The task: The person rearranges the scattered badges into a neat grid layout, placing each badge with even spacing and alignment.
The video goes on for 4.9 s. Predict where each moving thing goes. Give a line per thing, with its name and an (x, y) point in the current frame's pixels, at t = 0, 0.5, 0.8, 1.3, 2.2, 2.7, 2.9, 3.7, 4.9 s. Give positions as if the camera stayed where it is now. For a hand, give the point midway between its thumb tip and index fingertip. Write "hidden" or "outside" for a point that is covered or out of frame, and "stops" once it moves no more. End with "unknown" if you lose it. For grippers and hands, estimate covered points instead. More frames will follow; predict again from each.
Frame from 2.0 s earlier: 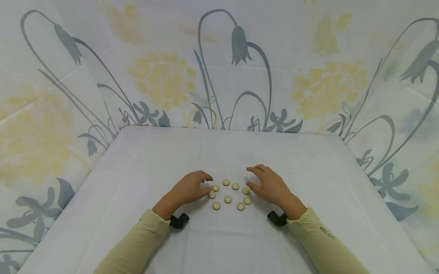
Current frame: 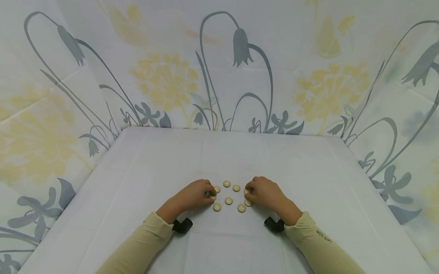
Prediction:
round cream badge: (247, 192) (247, 191) (248, 189) (252, 184) (266, 173) (273, 171) (276, 170) (284, 168) (291, 169)
right hand: (248, 193) (248, 192) (249, 190) (253, 184) (266, 175) (273, 171) (276, 170) (284, 168) (291, 168)

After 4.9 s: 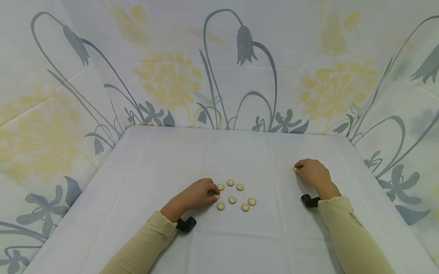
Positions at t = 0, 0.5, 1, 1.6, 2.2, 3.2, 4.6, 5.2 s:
right hand: (295, 167) (295, 167) (291, 168) (281, 172) (273, 177) (262, 190) (253, 201) (252, 203)

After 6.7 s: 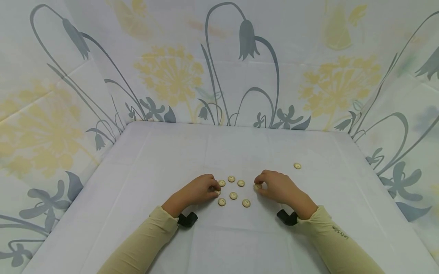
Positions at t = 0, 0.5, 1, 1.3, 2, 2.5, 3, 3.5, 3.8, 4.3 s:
round cream badge: (257, 186) (262, 180) (265, 175) (269, 173) (276, 170) (280, 167) (283, 166) (286, 166) stops
right hand: (258, 187) (263, 180) (267, 175) (269, 172) (276, 169) (280, 166) (283, 166) (285, 165) stops

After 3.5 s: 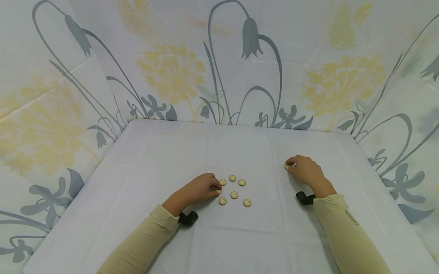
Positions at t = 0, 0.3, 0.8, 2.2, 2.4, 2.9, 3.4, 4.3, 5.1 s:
right hand: (287, 165) (288, 165) (288, 164) (283, 165) (279, 166) (271, 169) (263, 172) (250, 178) (242, 183)

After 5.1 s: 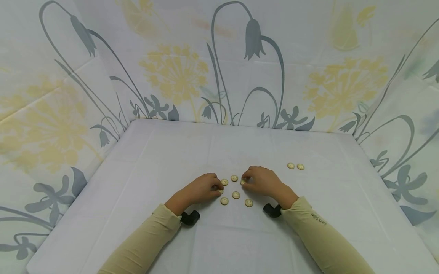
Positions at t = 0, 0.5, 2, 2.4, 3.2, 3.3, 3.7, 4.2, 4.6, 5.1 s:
round cream badge: (244, 182) (245, 182) (261, 174) (267, 171) (275, 168) (275, 168) (278, 166) (280, 166) stops
right hand: (244, 183) (245, 183) (262, 173) (267, 171) (275, 167) (276, 167) (278, 166) (280, 165) stops

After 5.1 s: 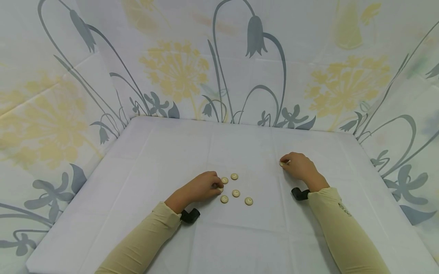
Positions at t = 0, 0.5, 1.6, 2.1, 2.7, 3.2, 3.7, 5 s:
right hand: (282, 163) (282, 162) (274, 169) (269, 173) (263, 181) (256, 188) (251, 197) (251, 198)

